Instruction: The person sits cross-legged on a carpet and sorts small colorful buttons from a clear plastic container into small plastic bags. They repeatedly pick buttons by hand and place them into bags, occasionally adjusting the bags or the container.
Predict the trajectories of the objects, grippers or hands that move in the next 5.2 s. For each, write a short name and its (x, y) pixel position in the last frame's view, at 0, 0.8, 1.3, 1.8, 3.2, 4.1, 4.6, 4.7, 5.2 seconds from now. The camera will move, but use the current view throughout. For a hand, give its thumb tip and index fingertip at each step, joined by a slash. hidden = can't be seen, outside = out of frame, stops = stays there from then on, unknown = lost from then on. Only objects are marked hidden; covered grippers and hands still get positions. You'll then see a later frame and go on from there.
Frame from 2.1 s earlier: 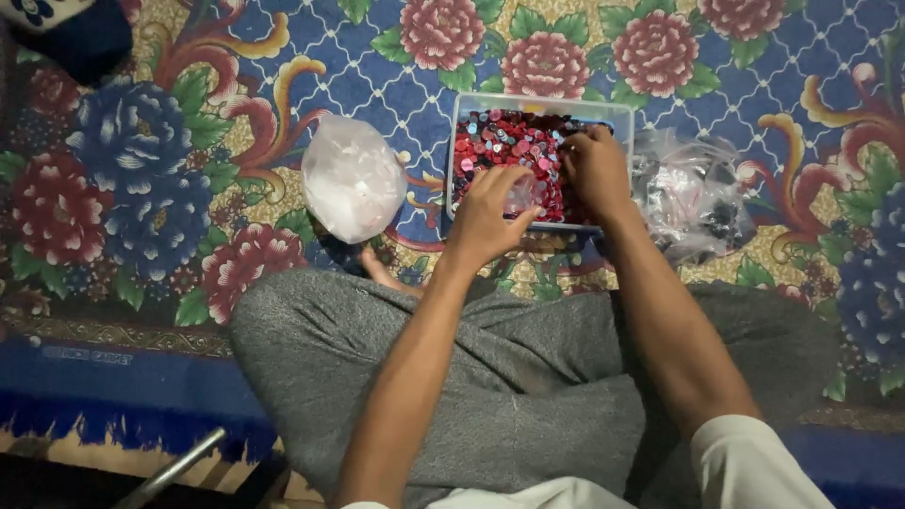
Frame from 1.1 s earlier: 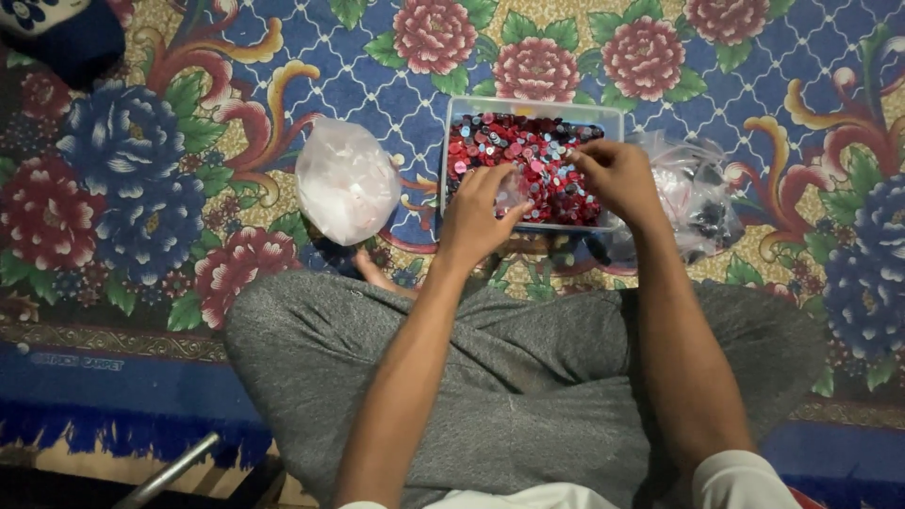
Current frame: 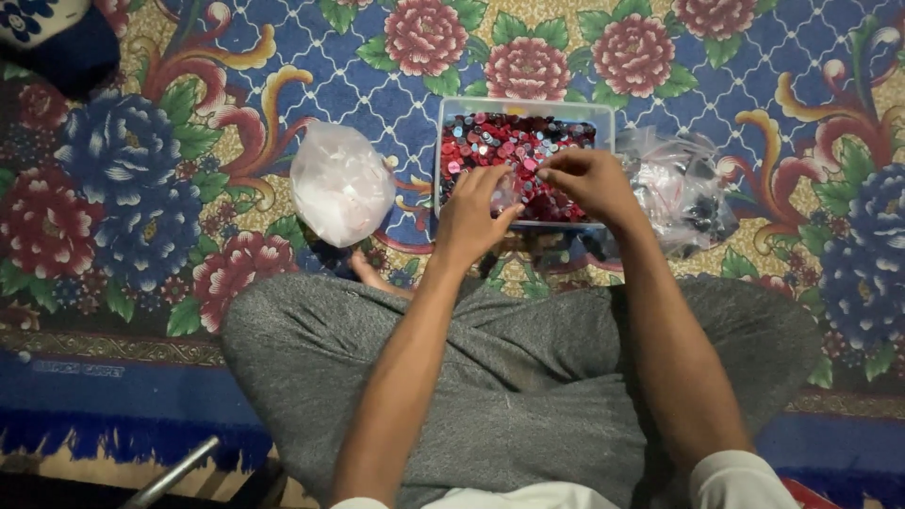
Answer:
right hand: (540, 178)/(535, 171) (537, 165)/(534, 156) (532, 161)/(533, 156) (529, 186)/(525, 179) (532, 166)/(524, 146) (532, 172)/(529, 168) (548, 174)/(545, 175) (568, 167)/(569, 167) (579, 194)/(579, 191)

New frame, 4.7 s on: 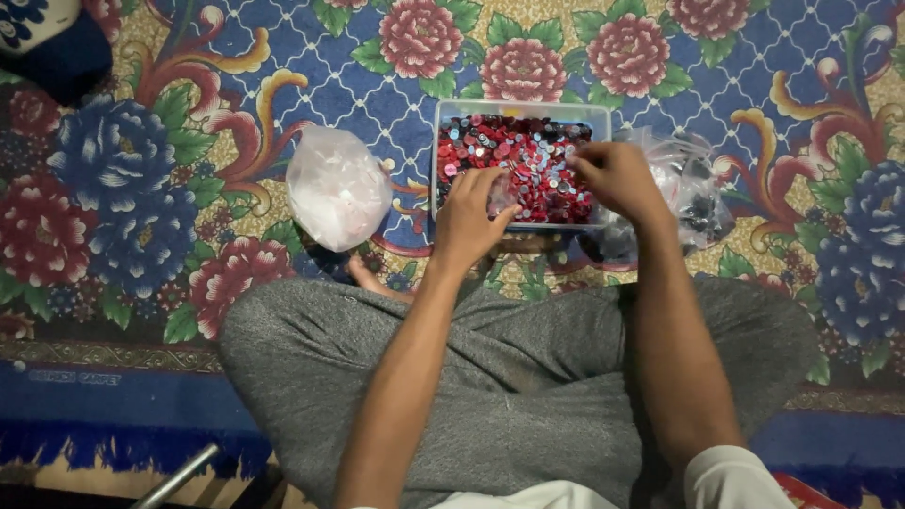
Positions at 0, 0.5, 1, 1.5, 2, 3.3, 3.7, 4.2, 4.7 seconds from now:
right hand: (566, 167)/(567, 167) (577, 194)/(577, 191) (568, 193)/(563, 188) (548, 185)/(545, 184) (560, 191)/(561, 189) (552, 189)/(547, 189) (522, 205)/(517, 203) (522, 201)/(521, 199) (551, 213)/(552, 205)

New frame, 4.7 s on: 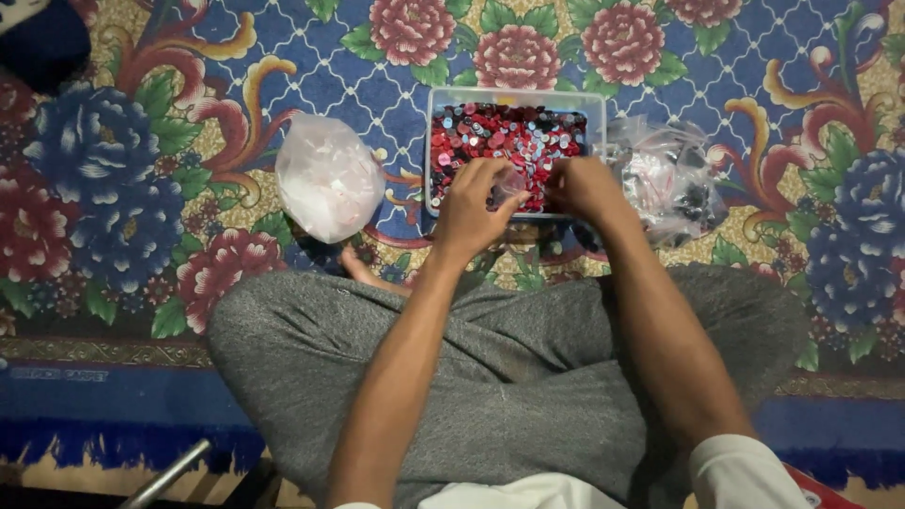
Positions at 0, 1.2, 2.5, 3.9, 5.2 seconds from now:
right hand: (547, 203)/(548, 195) (567, 161)/(567, 163) (557, 186)/(556, 190) (568, 187)/(575, 205) (554, 207)/(556, 201)

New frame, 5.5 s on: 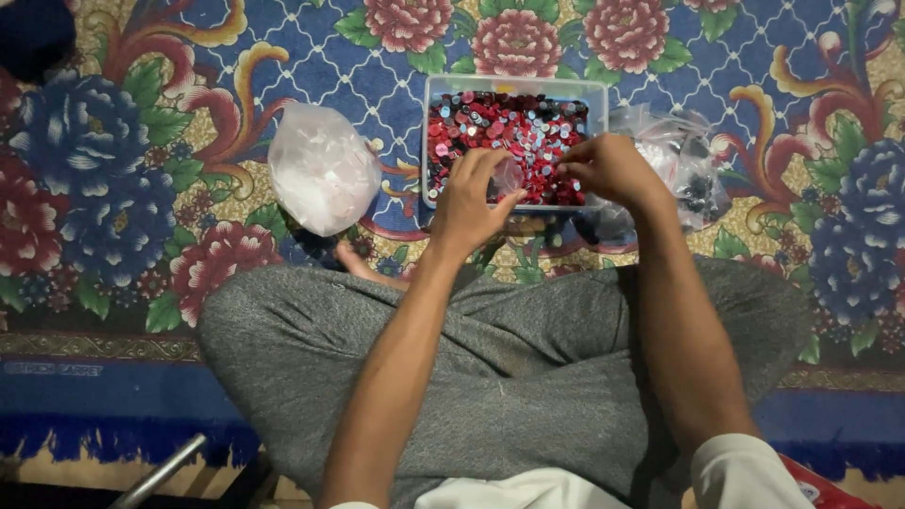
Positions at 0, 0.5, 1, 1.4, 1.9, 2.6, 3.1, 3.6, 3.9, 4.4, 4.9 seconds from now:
right hand: (561, 173)/(555, 169) (539, 184)/(533, 184) (566, 203)/(570, 201) (561, 190)/(567, 186) (528, 189)/(525, 190) (554, 199)/(567, 203) (532, 177)/(529, 185) (556, 196)/(557, 193) (541, 200)/(549, 190) (557, 179)/(551, 175) (520, 184)/(514, 174)

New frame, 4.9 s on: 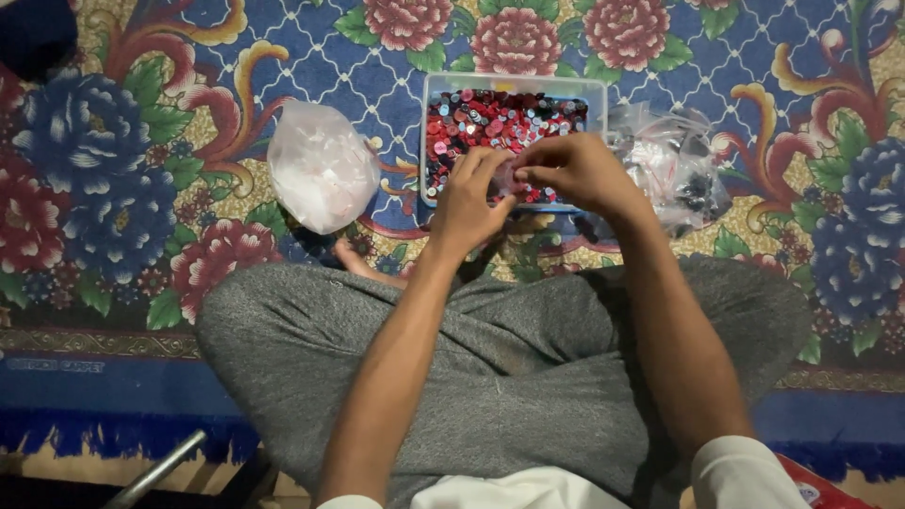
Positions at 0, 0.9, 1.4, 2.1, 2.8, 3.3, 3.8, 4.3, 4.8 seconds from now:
small clear plastic zip bag: (505, 180) (505, 177) (506, 178) (507, 182) (642, 138) hidden hidden hidden hidden
left hand: (511, 201)/(514, 158) (519, 196)/(510, 156) (517, 195)/(507, 156) (513, 199)/(516, 158) (506, 183)/(504, 169) (324, 147)/(322, 148) (350, 187)/(338, 164) (346, 191)/(342, 166) (299, 151)/(290, 158)
right hand: (518, 182)/(512, 172) (542, 160)/(538, 153) (540, 185)/(538, 179) (514, 185)/(518, 175) (649, 155)/(655, 119) (671, 153)/(671, 143) (592, 193)/(581, 179) (573, 203)/(565, 190) (568, 200)/(558, 193)

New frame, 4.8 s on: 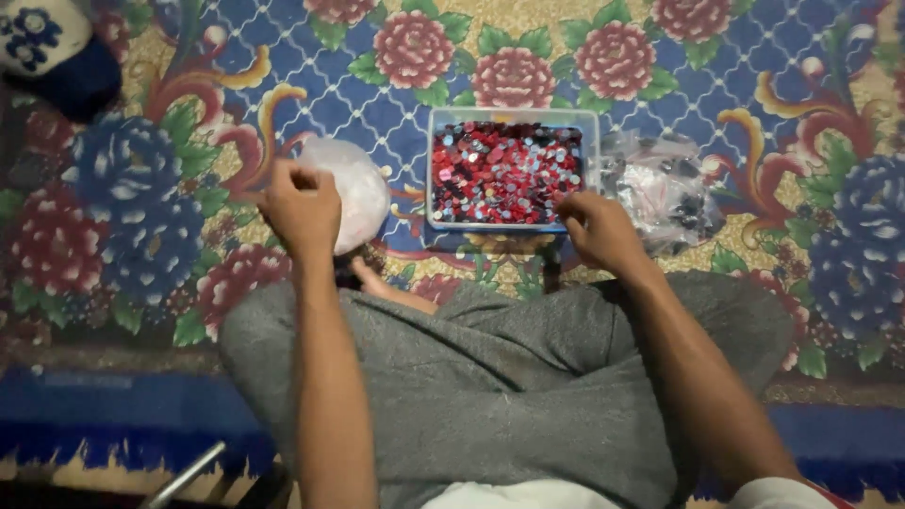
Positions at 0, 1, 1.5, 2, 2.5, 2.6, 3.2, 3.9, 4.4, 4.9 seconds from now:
small clear plastic zip bag: (308, 178) (488, 195) (502, 210) (502, 205) (505, 212) (507, 221) (516, 229) (488, 204) (502, 206) (504, 203)
left hand: (320, 180)/(312, 186) (472, 190)/(465, 178) (496, 212)/(494, 206) (498, 217)/(502, 210) (502, 237)/(512, 182) (507, 243)/(523, 195) (515, 243)/(525, 206) (502, 213)/(495, 185) (505, 220)/(504, 188) (513, 224)/(508, 183)
right hand: (566, 222)/(557, 216) (505, 212)/(505, 205) (505, 213)/(506, 205) (509, 214)/(516, 205) (505, 222)/(510, 218) (504, 223)/(509, 219) (515, 230)/(512, 224) (544, 223)/(547, 217) (533, 211)/(532, 203) (538, 201)/(537, 193)

